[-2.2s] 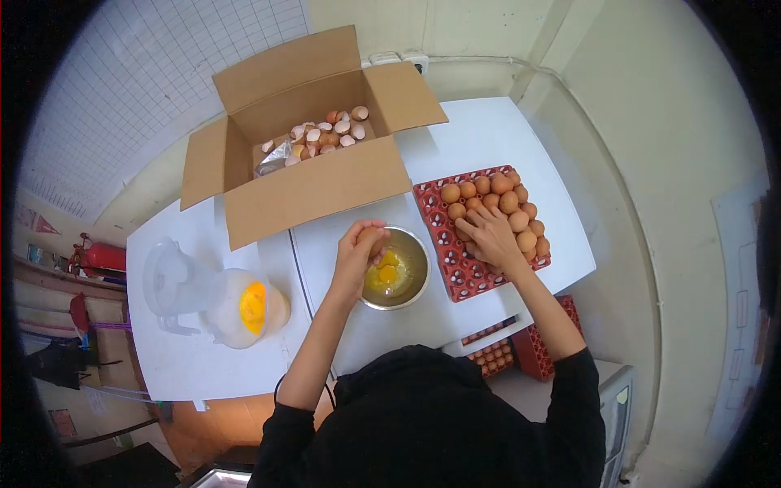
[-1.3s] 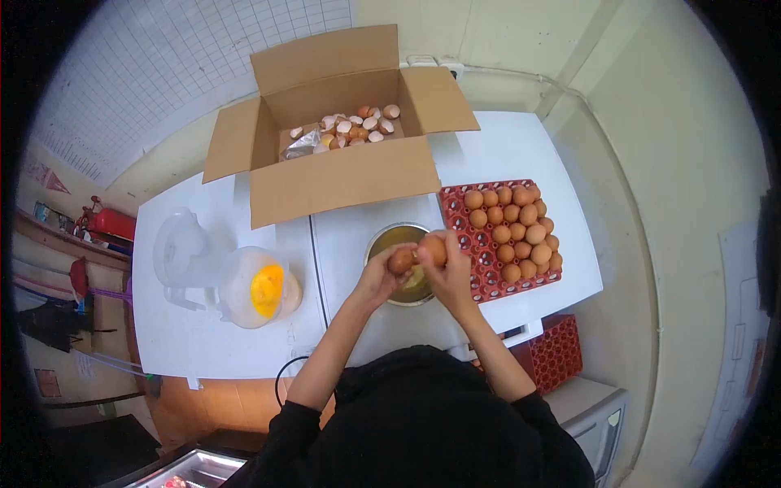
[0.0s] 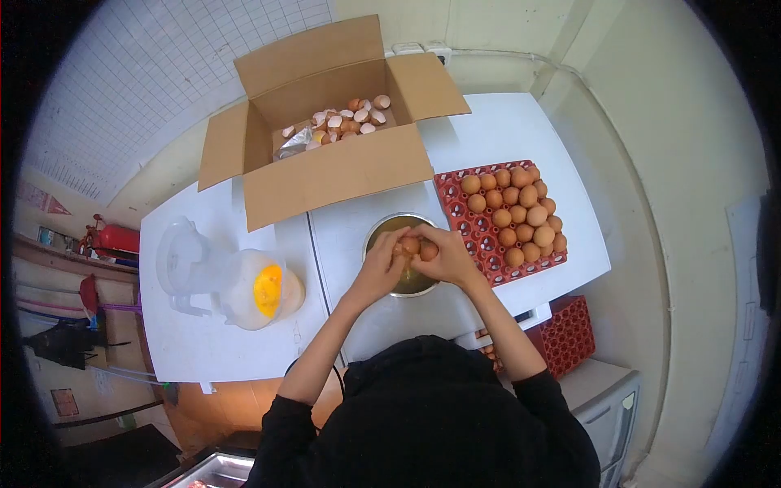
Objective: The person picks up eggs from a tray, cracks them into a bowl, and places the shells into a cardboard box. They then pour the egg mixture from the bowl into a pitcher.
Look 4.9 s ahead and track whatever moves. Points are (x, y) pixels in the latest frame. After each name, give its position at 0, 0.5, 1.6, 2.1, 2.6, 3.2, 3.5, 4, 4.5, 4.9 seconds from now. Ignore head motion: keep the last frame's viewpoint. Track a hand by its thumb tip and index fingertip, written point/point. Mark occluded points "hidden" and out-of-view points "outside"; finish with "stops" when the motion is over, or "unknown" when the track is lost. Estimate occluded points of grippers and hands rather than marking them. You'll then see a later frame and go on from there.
brown egg: (428, 250) (441, 240) (540, 254) (490, 232) (424, 235) (428, 231) (428, 232) (437, 242) (460, 210) (557, 242)
brown egg: (476, 203) (476, 203) (482, 210) (454, 216) (405, 237) (402, 234) (401, 233) (402, 241) (366, 160) hidden
left hand: (400, 257)/(407, 227) (406, 244)/(414, 212) (487, 210)/(489, 188) (452, 218)/(441, 191) (396, 228)/(411, 228) (406, 241)/(408, 231) (406, 240)/(404, 223) (396, 256)/(409, 223) (380, 174)/(372, 146) (471, 168)/(468, 150)
right hand: (414, 254)/(416, 235) (422, 235)/(424, 216) (541, 243)/(533, 256) (482, 229)/(483, 226) (419, 242)/(426, 211) (408, 243)/(411, 225) (410, 240)/(411, 222) (429, 246)/(415, 224) (442, 204)/(440, 188) (545, 226)/(542, 222)

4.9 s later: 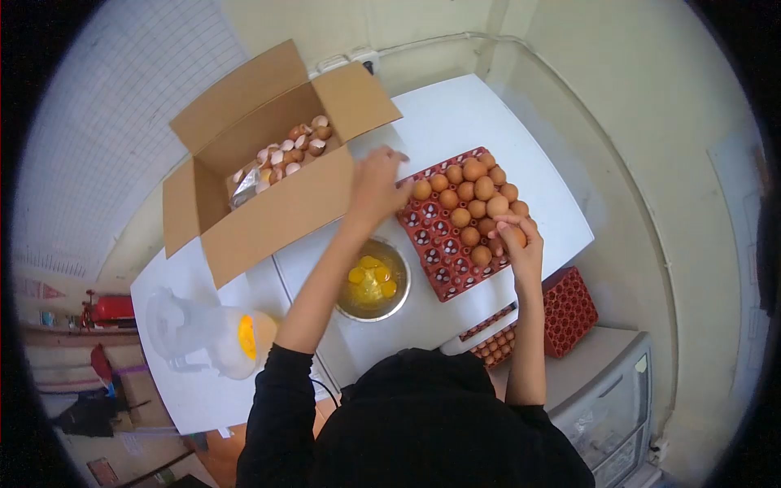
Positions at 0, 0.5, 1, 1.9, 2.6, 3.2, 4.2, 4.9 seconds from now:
brown egg: (516, 237) (526, 243) (427, 230) (373, 267) (378, 274) (399, 249) (542, 317) (460, 267)
brown egg: (421, 190) (420, 185) (385, 259) (355, 272) (356, 274) (305, 212) hidden hidden
brown egg: (481, 255) (481, 255) (481, 255) (481, 255) (481, 255) (481, 255) (480, 257) (402, 264)
left hand: (407, 180)/(399, 161) (430, 189)/(417, 169) (377, 258)/(380, 242) (348, 279)/(354, 264) (351, 291)/(349, 258) (318, 225)/(301, 199) (493, 267)/(487, 248) (403, 271)/(400, 255)
right hand: (499, 224)/(496, 219) (510, 230)/(510, 229) (411, 242)/(421, 213) (352, 283)/(357, 264) (370, 283)/(357, 262) (377, 255)/(379, 236) (531, 311)/(535, 312) (453, 275)/(458, 254)

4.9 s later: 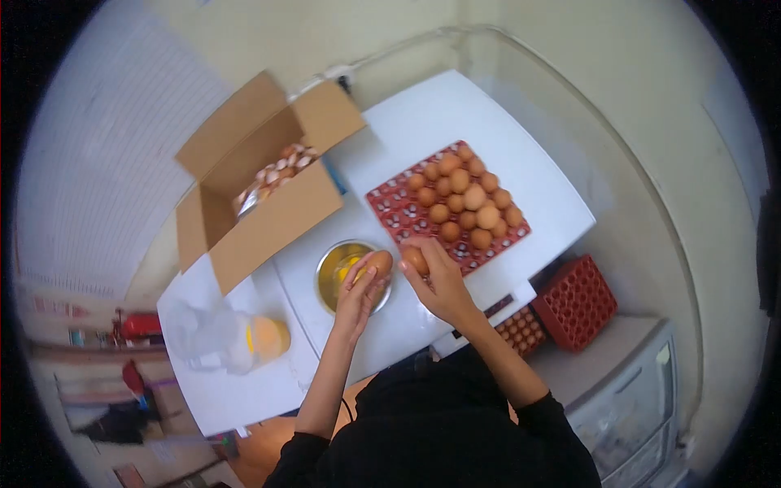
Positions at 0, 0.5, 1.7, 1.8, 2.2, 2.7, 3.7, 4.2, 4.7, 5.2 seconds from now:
brown egg: (415, 260) (340, 264) (372, 250) (402, 254) (517, 299) (525, 298) (335, 270) (347, 268) (358, 274) (406, 257)
brown egg: (379, 264) (334, 278) (288, 229) (253, 192) hidden hidden hidden hidden hidden hidden
brown egg: (450, 231) (450, 231) (450, 231) (450, 231) (418, 220) (436, 235) (338, 272) (346, 271) (343, 272) (257, 188)
left hand: (374, 269)/(374, 254) (321, 283)/(332, 277) (300, 235)/(284, 218) (275, 200)/(254, 185) (448, 241)/(434, 218) (451, 246)/(434, 231) (321, 281)/(329, 270) (339, 278)/(337, 262) (333, 293)/(326, 261) (284, 197)/(267, 174)
right hand: (408, 268)/(412, 248) (322, 273)/(327, 253) (353, 248)/(349, 235) (383, 251)/(379, 239) (504, 284)/(502, 286) (512, 288)/(514, 287) (320, 279)/(326, 263) (335, 279)/(335, 263) (349, 279)/(338, 263) (390, 252)/(383, 244)

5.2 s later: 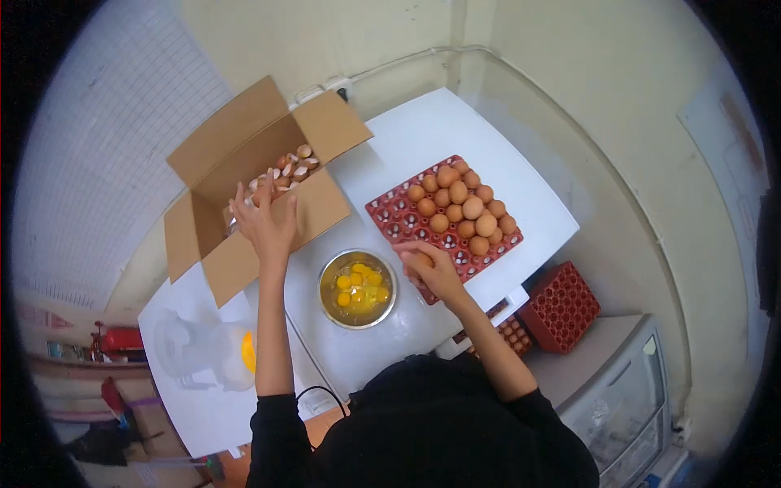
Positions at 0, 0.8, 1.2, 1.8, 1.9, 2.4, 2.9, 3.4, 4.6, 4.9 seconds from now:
brown egg: (420, 261) (530, 276) (409, 268) (356, 266) (358, 264) (350, 272) (344, 279) (341, 282) hidden hidden
brown egg: (458, 192) (459, 189) (372, 274) (338, 280) (336, 278) (331, 281) (326, 283) (324, 288) (275, 242) (312, 256)
left hand: (294, 202)/(280, 177) (455, 198)/(468, 184) (361, 265)/(372, 263) (321, 274)/(336, 267) (321, 271)/(337, 266) (328, 277)/(342, 271) (341, 284)/(335, 273) (340, 291)/(331, 281) (271, 221)/(278, 220) (309, 239)/(316, 236)
right hand: (405, 257)/(396, 250) (517, 266)/(514, 267) (405, 269)/(403, 260) (352, 255)/(348, 253) (354, 252)/(351, 255) (330, 279)/(329, 262) (337, 260)/(343, 270) (341, 287)/(340, 273) (466, 202)/(467, 187) (469, 203)/(470, 189)

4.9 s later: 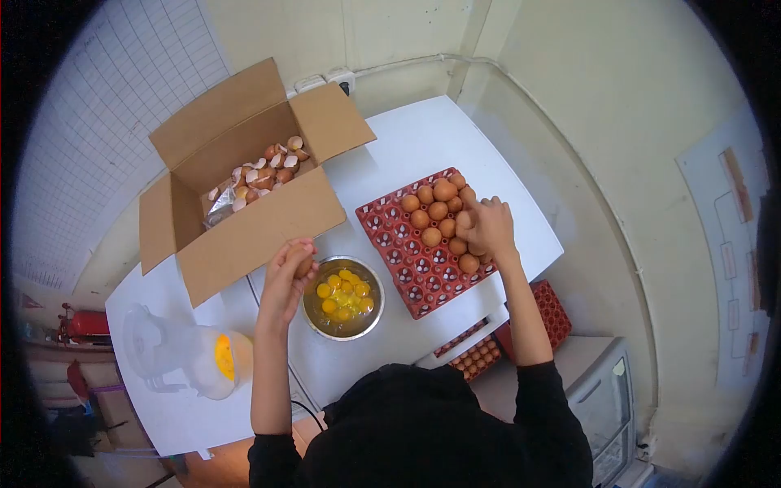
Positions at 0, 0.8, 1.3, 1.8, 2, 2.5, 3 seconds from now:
brown egg: (301, 262) (324, 296) (322, 297) (330, 299) (330, 291) (318, 283) hidden
light brown egg: (466, 221) (349, 272) (349, 280) (356, 289) (363, 284) (367, 269) (384, 265)
left hand: (303, 246)/(309, 242) (317, 287)/(331, 279) (322, 290)/(321, 287) (330, 306)/(327, 286) (322, 310)/(327, 280) (333, 290)/(320, 257) (304, 294)/(277, 277)
right hand: (468, 222)/(470, 207) (333, 277)/(334, 268) (327, 295)/(335, 283) (337, 304)/(338, 285) (347, 295)/(340, 278) (339, 276)/(341, 267) (372, 279)/(377, 268)

